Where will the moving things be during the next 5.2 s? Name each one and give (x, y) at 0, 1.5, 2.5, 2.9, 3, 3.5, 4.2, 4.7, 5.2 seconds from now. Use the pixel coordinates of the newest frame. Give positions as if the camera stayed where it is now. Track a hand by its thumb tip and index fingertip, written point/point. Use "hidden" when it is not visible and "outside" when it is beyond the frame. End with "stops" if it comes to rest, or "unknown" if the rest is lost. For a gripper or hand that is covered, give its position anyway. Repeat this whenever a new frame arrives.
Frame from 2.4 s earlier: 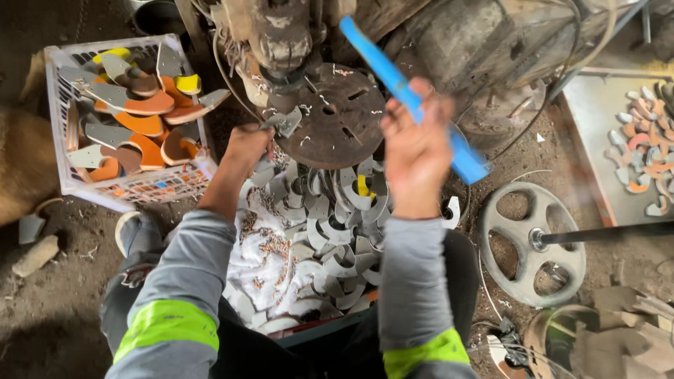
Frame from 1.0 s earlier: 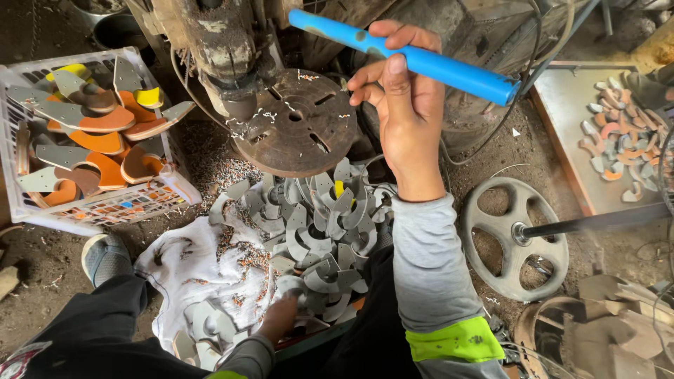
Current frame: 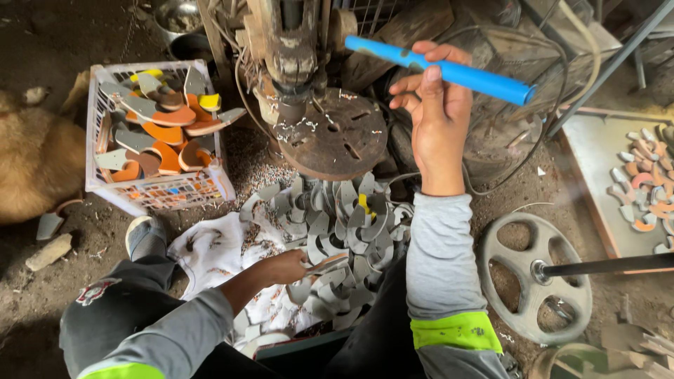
blue drill press lever: (439, 69) (451, 68) (455, 68) (456, 70) (455, 70) (454, 73) (426, 116) (409, 134) (457, 52)
curved grey cutout piece: (324, 264) (278, 163) (276, 163) (276, 162) (277, 163) (276, 162) (277, 164) (280, 168) (288, 159)
left hand: (301, 272)/(304, 263) (275, 159)/(277, 170) (271, 159)/(273, 169) (271, 159)/(273, 170) (271, 159)/(273, 170) (271, 158)/(273, 169) (272, 161)/(272, 173) (274, 164)/(272, 170) (281, 159)/(285, 166)
right hand: (436, 66)/(432, 57) (444, 65)/(441, 57) (448, 65)/(442, 59) (448, 68)/(444, 62) (448, 68)/(444, 63) (448, 71)/(444, 64) (438, 113)/(427, 120) (434, 132)/(418, 140) (447, 52)/(442, 48)

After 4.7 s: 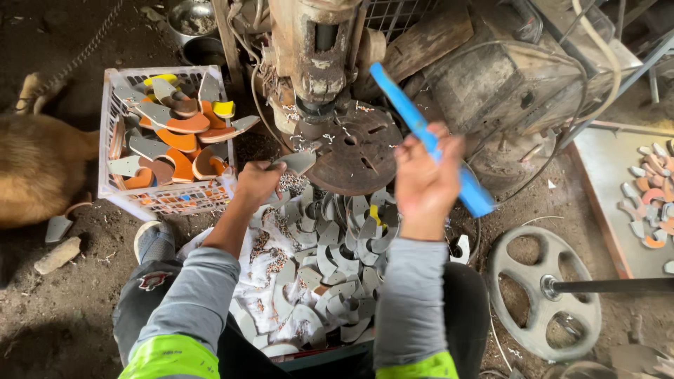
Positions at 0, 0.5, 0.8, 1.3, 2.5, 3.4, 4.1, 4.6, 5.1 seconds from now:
blue drill press lever: (432, 140) (496, 58) (497, 59) (477, 93) (482, 83) (397, 141) (485, 81) (488, 80) (493, 72)
curved grey cutout piece: (290, 166) (297, 157) (300, 156) (301, 155) (299, 157) (302, 159) (298, 152) stops
left hand: (284, 162)/(281, 168) (291, 157)/(294, 164) (294, 156)/(296, 165) (294, 156)/(297, 163) (292, 156)/(295, 164) (295, 156)/(295, 163) (291, 152)/(292, 162) (290, 148)/(293, 156) (290, 148)/(292, 155)
right hand: (460, 139)/(441, 147) (486, 57)/(479, 52) (487, 62)/(480, 57) (479, 97)/(470, 92) (494, 87)/(474, 80) (430, 161)/(413, 161) (476, 72)/(469, 66) (477, 79)/(469, 69) (480, 72)/(470, 58)

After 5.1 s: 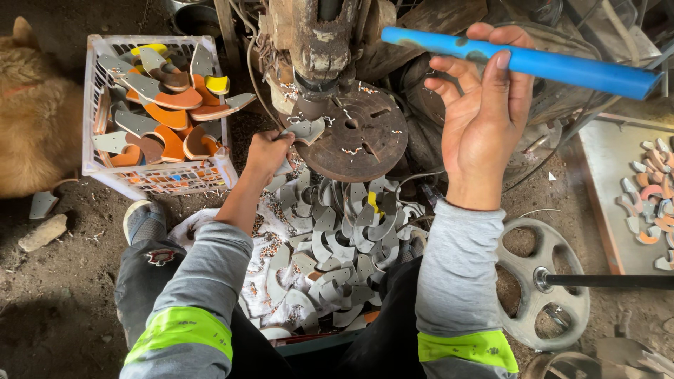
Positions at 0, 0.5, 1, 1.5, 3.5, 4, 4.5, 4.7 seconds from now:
blue drill press lever: (518, 60) (502, 74) (399, 125) (450, 8) hidden hidden hidden hidden
curved grey cutout piece: (299, 134) (298, 135) (302, 134) (309, 197) hidden hidden hidden hidden
left hand: (293, 134)/(294, 141) (292, 135)/(294, 142) (293, 139)/(283, 141) (301, 196)/(301, 197) unknown
right hand: (505, 59)/(494, 44) (492, 76)/(483, 67) (426, 147)/(413, 146) outside (509, 47)/(497, 38) unknown

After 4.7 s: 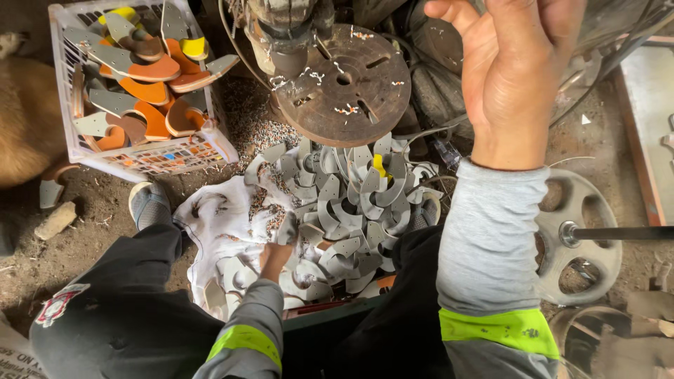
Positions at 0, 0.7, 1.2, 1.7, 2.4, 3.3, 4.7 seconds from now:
blue drill press lever: hidden hidden hidden outside outside (447, 69) outside
curved grey cutout piece: (286, 230) (290, 130) (277, 112) (277, 113) (279, 113) (285, 104) (291, 105)
left hand: (284, 241)/(272, 251) (281, 128)/(285, 136) (269, 111)/(271, 125) (270, 111)/(274, 124) (271, 110)/(273, 125) (276, 103)/(280, 116) (283, 106)/(284, 117)
right hand: outside outside outside outside outside (473, 74)/(467, 69) (503, 2)/outside

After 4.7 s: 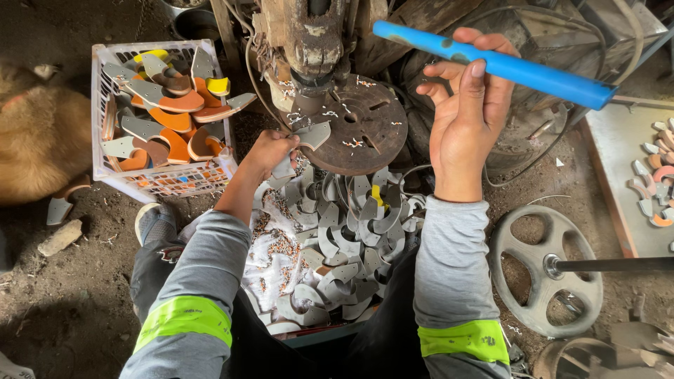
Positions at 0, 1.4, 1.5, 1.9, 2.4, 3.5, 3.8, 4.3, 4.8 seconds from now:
blue drill press lever: (492, 62) (525, 37) (523, 42) (515, 57) (427, 117) (494, 69) (522, 80) (534, 82) (491, 68)
curved grey cutout piece: (305, 139) (306, 132) (306, 132) (304, 132) (303, 130) (307, 214) (344, 213) hidden hidden
left hand: (299, 140)/(298, 149) (299, 136)/(300, 144) (299, 136)/(300, 143) (295, 134)/(299, 142) (295, 132)/(298, 141) (302, 209)/(302, 215) (333, 212)/(336, 217) (315, 302)/(321, 288) (343, 224)/(341, 221)
right hand: (480, 64)/(481, 47) (500, 39)/(488, 27) (498, 45)/(486, 32) (491, 56)/(486, 42) (451, 129)/(436, 135) (478, 72)/(475, 60) (478, 72)/(473, 66) (485, 77)/(477, 69) (478, 70)/(476, 58)

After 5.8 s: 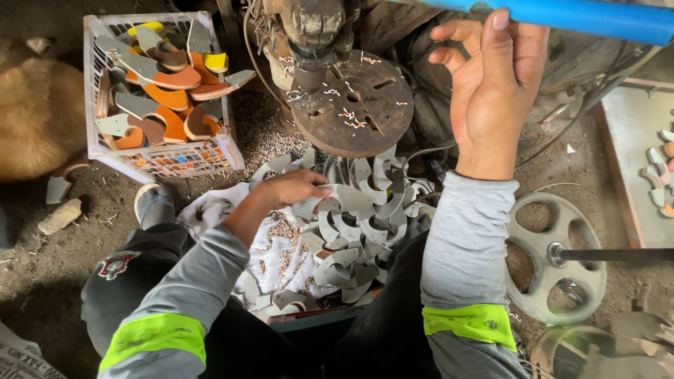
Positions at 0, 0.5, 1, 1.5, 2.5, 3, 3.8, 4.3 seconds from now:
curved grey cutout piece: hidden hidden (336, 196) (298, 130) hidden hidden hidden hidden
curved orange cutout piece: hidden hidden hidden hidden hidden (387, 287) (373, 278) (364, 289)
left hand: (332, 190)/(335, 194) (299, 306)/(301, 281) (324, 205)/(320, 201) (293, 133)/(293, 140) (287, 298)/(285, 289) (353, 292)/(348, 291) (347, 261)/(352, 257) (350, 296)/(341, 264)
right hand: (502, 19)/(500, 9) (505, 28)/(495, 23) (507, 21)/(508, 3) (516, 16)/outside (495, 38)/(498, 36) unknown

